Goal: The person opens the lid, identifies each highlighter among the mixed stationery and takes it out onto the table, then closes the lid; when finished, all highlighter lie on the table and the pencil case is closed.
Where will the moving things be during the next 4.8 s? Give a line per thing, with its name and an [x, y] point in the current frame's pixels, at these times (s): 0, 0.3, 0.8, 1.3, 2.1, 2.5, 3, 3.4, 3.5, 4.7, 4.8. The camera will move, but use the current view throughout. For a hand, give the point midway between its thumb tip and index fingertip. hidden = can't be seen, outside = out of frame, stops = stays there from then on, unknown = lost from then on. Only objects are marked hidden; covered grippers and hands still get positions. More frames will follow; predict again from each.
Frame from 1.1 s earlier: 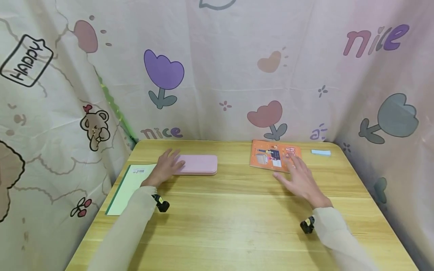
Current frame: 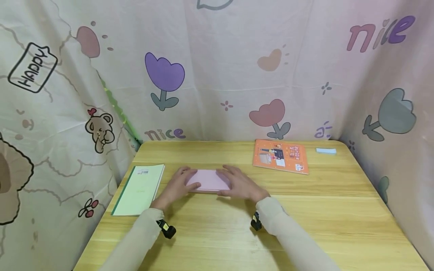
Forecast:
pink pencil case: [207, 181] [214, 186] [225, 191] [225, 188] [226, 190] [226, 186] stops
left hand: [193, 178] [198, 183] [209, 193] [210, 192] [208, 184] [201, 167] [200, 175] [208, 189] [208, 190] unknown
right hand: [213, 182] [220, 190] [234, 195] [233, 191] [236, 188] [248, 185] [240, 183] [239, 183] [237, 185] [233, 186] [240, 184]

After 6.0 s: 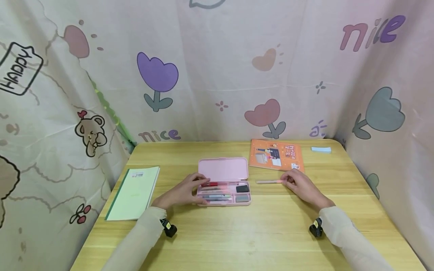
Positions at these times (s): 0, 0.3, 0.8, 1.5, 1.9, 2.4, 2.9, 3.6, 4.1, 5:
purple highlighter: [217, 199] [217, 199] [217, 199] [217, 199] [217, 199] [217, 199] [216, 198] [229, 187] [274, 182] [273, 192]
right hand: [279, 183] [279, 183] [277, 182] [227, 200] [223, 202] [223, 203] [222, 200] [237, 189] [286, 185] [282, 194]

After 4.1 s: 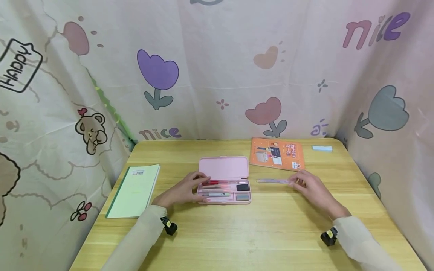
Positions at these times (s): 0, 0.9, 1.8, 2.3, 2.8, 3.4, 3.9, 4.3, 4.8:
purple highlighter: [275, 181] [274, 191] stops
white and green highlighter: [218, 194] [218, 194] [218, 194] [218, 194] [218, 196] [218, 197] [267, 174] [303, 176] [307, 180]
right hand: [286, 185] [283, 193] [241, 193] [225, 200] [223, 201] [222, 199] [275, 177] [312, 178] [315, 181]

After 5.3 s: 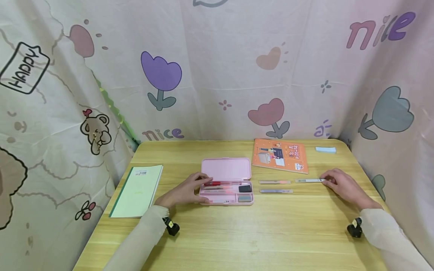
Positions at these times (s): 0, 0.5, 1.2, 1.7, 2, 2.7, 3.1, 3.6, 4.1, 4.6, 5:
coral pink highlighter: [223, 189] [223, 189] [223, 189] [223, 189] [221, 188] [288, 176] [313, 189] stops
right hand: [320, 182] [318, 178] [246, 182] [225, 194] [226, 192] [296, 179] [323, 192] [321, 194] [322, 193] [301, 179] [254, 189]

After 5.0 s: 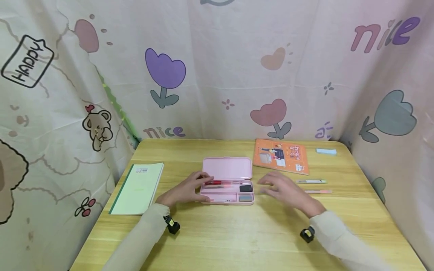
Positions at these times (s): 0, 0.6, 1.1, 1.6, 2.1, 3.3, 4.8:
pink and white highlighter: [221, 200] [221, 200] [224, 197] [280, 185] [322, 204] stops
right hand: [256, 189] [224, 204] [229, 198] [286, 189] [329, 207] [327, 208] [233, 185]

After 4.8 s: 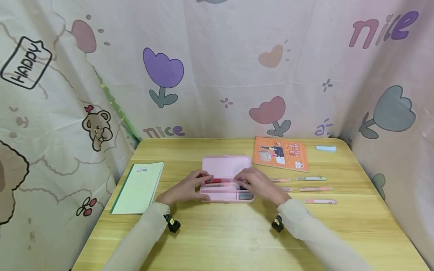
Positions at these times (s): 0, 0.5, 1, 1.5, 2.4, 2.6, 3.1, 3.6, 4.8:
orange highlighter: [221, 185] [221, 185] [242, 179] [279, 192] [279, 202] stops
right hand: [233, 183] [226, 188] [249, 181] [288, 195] [290, 206] [290, 206] [282, 195] [250, 182] [238, 170]

